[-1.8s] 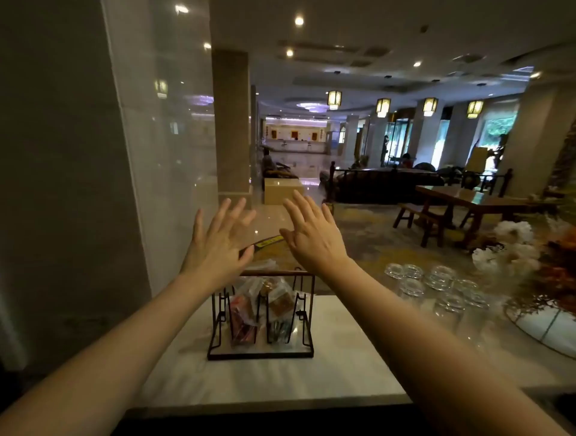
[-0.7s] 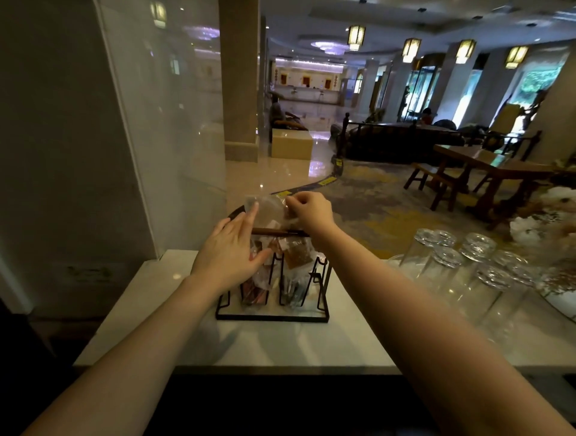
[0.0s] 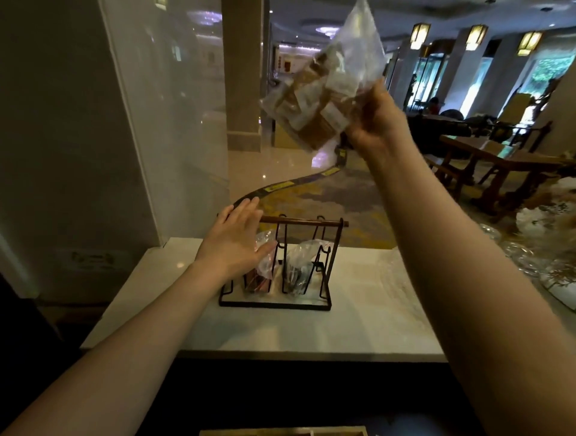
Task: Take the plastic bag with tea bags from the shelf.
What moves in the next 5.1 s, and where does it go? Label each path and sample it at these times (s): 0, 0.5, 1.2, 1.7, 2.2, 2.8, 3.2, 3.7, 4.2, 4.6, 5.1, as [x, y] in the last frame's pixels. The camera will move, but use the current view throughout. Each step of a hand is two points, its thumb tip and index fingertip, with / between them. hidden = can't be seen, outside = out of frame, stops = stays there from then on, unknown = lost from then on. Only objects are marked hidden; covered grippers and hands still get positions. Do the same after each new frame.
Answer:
clear plastic bag for brown tea bags: [324, 90] [275, 244] [233, 298] [227, 312] [225, 322] [235, 314] [225, 383] [223, 410] [238, 341] [241, 334] [242, 343]
clear plastic bag for red tea bags: [261, 268] [261, 268] [261, 268] [258, 249] [254, 286] [315, 357] outside outside [279, 354] [280, 340] [287, 366]
clear plastic bag for grey-white tea bags: [302, 265] [302, 265] [302, 265] [302, 265] [302, 265] [302, 265] [302, 265] [302, 265] [317, 262] [304, 263] [330, 327]
left hand: [275, 238]/[262, 206] [248, 207]/[270, 213] [238, 262]/[240, 254] [238, 269]/[238, 269] [236, 258]/[244, 237] [239, 270]/[239, 284] [244, 285]/[247, 287] [266, 298]/[275, 309] [292, 275]/[282, 285] [290, 273]/[283, 282] [295, 279]/[280, 300]
right hand: [357, 88]/[353, 91] [300, 193]/[290, 205] [252, 268]/[246, 245] [257, 256]/[254, 249] [265, 274]/[255, 261] [317, 280]/[305, 281] [280, 291]/[269, 288] [257, 304]/[262, 299] [294, 278]/[297, 246] [292, 276]/[290, 270] [341, 298]/[337, 299]

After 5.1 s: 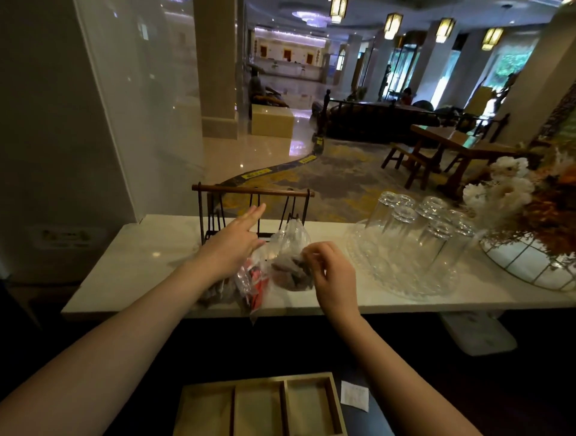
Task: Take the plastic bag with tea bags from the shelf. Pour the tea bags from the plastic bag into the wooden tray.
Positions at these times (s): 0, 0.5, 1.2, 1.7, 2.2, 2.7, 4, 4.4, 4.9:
clear plastic bag for brown tea bags: [219, 291] [223, 428] outside outside outside stops
clear plastic bag for red tea bags: [253, 283] [248, 392] outside outside outside outside outside stops
clear plastic bag for grey-white tea bags: [291, 263] [299, 372] outside outside outside outside outside outside outside
left hand: [266, 242]/[253, 260] [239, 323]/[237, 335] outside outside outside outside outside outside outside
right hand: [306, 256]/[303, 257] [318, 320]/[306, 316] outside outside outside outside outside outside [281, 400]/[294, 401]

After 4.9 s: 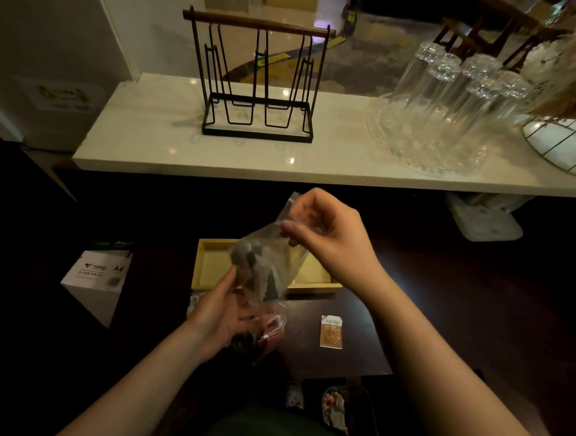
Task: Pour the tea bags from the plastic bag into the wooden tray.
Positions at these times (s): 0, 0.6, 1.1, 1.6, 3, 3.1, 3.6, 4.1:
clear plastic bag for red tea bags: [268, 329] [268, 329] [268, 329] [268, 329] [275, 321] [275, 319] [266, 326] [266, 332]
clear plastic bag for grey-white tea bags: [267, 258] [269, 243] [293, 241] [305, 230] [377, 267] stops
pile of grey-white tea bags: hidden [268, 243] [313, 257] [315, 264] stops
left hand: [238, 269]/[262, 278] [233, 219]/[227, 240] [272, 213]/[264, 229] [295, 205]/[283, 218] [276, 305]/[277, 290] [272, 301]/[274, 289] [256, 302]/[263, 302] [267, 297]/[261, 309]
right hand: [281, 223]/[292, 220] [321, 234]/[321, 232] [329, 245]/[327, 244] [332, 243]/[329, 241] [288, 291]/[284, 300] [275, 294]/[273, 302] [265, 295]/[266, 297] [254, 314]/[257, 306]

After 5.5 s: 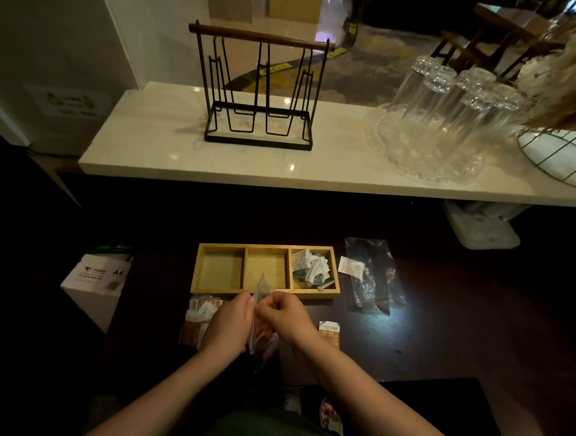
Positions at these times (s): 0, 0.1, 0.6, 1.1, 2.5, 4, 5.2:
clear plastic bag for brown tea bags: [198, 319] [198, 319] [198, 319] [198, 319] [198, 319] [198, 319] [215, 310]
clear plastic bag for red tea bags: [262, 333] [262, 333] [267, 320] [266, 319] [220, 249] [254, 222] [360, 271]
pile of red tea bags: hidden hidden hidden hidden [227, 253] [267, 267] [267, 267]
left hand: [252, 295]/[255, 310] [254, 295]/[258, 312] [243, 292]/[239, 308] [266, 290]/[265, 303] [170, 222]/[168, 241] [228, 177]/[226, 189] [249, 329]/[242, 331]
right hand: [256, 306]/[256, 309] [258, 304]/[259, 308] [300, 290]/[299, 292] [254, 320]/[253, 285] [273, 247]/[272, 245] [299, 239]/[297, 238] [390, 284]/[393, 283]

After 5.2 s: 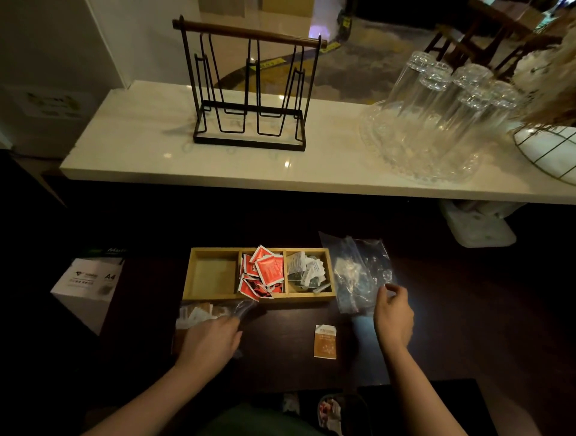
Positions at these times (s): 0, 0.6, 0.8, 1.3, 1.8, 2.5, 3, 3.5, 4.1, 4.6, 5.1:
clear plastic bag for brown tea bags: [207, 319] [236, 336] [243, 327] [245, 340] [241, 342] [248, 337] [240, 333] [230, 344] [216, 328] [157, 260] [161, 254]
pile of brown tea bags: hidden hidden hidden hidden hidden hidden hidden hidden hidden [152, 261] [178, 261]
left hand: [243, 336]/[236, 339] [233, 335]/[228, 332] [235, 323]/[233, 321] [239, 314]/[243, 324] [234, 311]/[240, 323] [248, 309]/[248, 315] [225, 311]/[224, 326] [228, 306]/[226, 315] [194, 316]/[219, 327] [106, 241]/[122, 259] [115, 211]/[112, 240]
right hand: [386, 287]/[389, 286] [228, 311]/[233, 317] [242, 311]/[239, 311] [233, 328]/[239, 329] [233, 328]/[241, 323] [240, 317]/[240, 319] [263, 302]/[262, 303] [231, 326]/[228, 301] [204, 287]/[204, 285] [225, 230]/[223, 227] [218, 252]/[215, 252]

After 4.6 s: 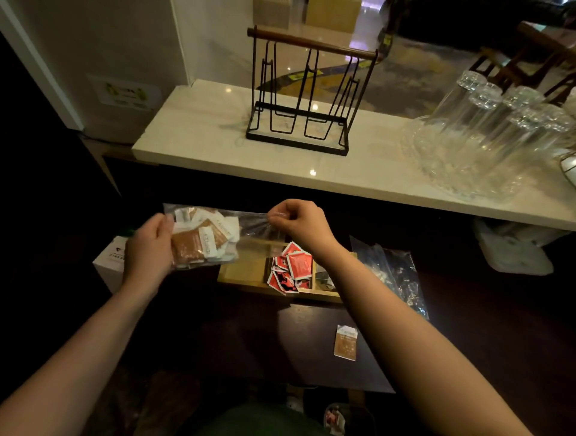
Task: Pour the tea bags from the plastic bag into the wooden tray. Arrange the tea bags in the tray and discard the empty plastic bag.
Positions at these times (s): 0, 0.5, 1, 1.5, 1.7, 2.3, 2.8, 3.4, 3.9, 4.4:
clear plastic bag for brown tea bags: [212, 236] [214, 232] [231, 229] [237, 229] [239, 227] [243, 226] [250, 214] [395, 266] [393, 276] [396, 276]
pile of red tea bags: [291, 269] [291, 269] [291, 269] [291, 269] [291, 269] [291, 269] [291, 269] [291, 269] [291, 269] [295, 256]
pile of brown tea bags: [203, 237] [223, 241] [243, 255] [249, 269] [249, 269] [252, 270] [252, 270] [255, 258] stops
left hand: [169, 213]/[179, 232] [183, 188]/[177, 212] [219, 184]/[211, 206] [226, 183]/[214, 204] [229, 183]/[217, 202] [242, 185]/[226, 203] [223, 179]/[213, 197] [276, 302]/[279, 254] [257, 284]/[270, 261] [255, 271]/[257, 254]
right hand: [271, 217]/[269, 215] [257, 240]/[255, 239] [263, 242]/[258, 240] [266, 242]/[262, 241] [266, 240]/[262, 240] [267, 243]/[262, 240] [302, 225]/[301, 225] [438, 280]/[436, 275] [411, 302]/[427, 289] [271, 293]/[277, 257]

